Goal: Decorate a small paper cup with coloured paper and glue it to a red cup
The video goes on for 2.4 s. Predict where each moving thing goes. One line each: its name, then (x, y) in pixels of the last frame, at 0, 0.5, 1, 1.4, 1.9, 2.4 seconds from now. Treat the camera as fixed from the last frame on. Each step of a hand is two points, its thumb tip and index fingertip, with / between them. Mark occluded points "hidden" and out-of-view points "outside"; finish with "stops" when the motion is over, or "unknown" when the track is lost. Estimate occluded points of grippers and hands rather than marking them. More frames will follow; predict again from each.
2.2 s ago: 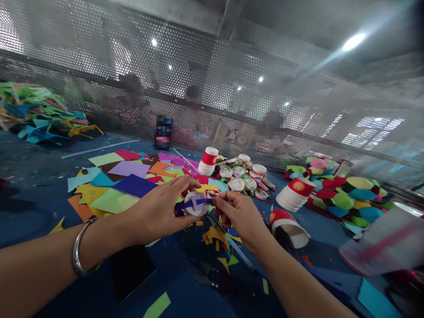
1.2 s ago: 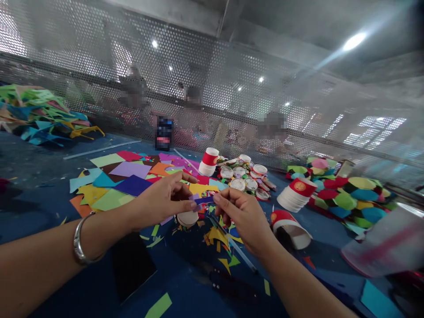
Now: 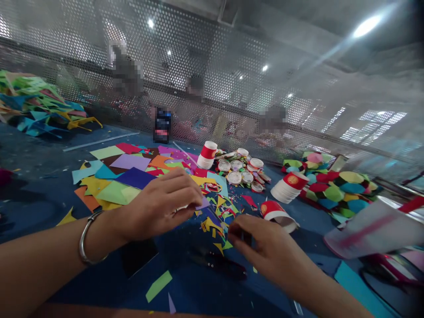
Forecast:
dark blue paper strip: (211, 215) (217, 233) (219, 235) (209, 226) (203, 220) (203, 221)
lilac paper strip: (203, 203) (209, 217) (211, 218) hidden hidden hidden
clear pen: (233, 237) (233, 237) (233, 237) (227, 228) (221, 220) (233, 227)
left hand: (196, 205)/(202, 209) (199, 221)/(209, 224) (202, 222)/(210, 227) (204, 246)/(210, 243) (212, 257)/(215, 241) (213, 251)/(215, 239)
right hand: (233, 235)/(233, 241) (279, 256)/(274, 247) (247, 258)/(238, 252) (230, 228)/(218, 226) (226, 231)/(219, 228) (229, 214)/(222, 215)

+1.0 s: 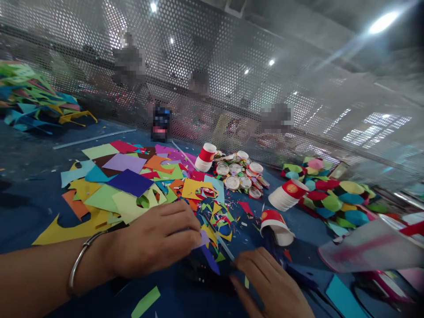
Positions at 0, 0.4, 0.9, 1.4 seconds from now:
dark blue paper strip: (210, 259) (202, 241) (197, 229) (196, 230)
clear pen: (225, 247) (221, 238) (216, 229) (227, 239)
left hand: (193, 243)/(202, 249) (195, 260)/(202, 257) (203, 271)/(208, 253) (205, 265)/(208, 251)
right hand: (239, 275)/(230, 268) (224, 239)/(212, 236) (219, 242)/(213, 238) (223, 226)/(216, 227)

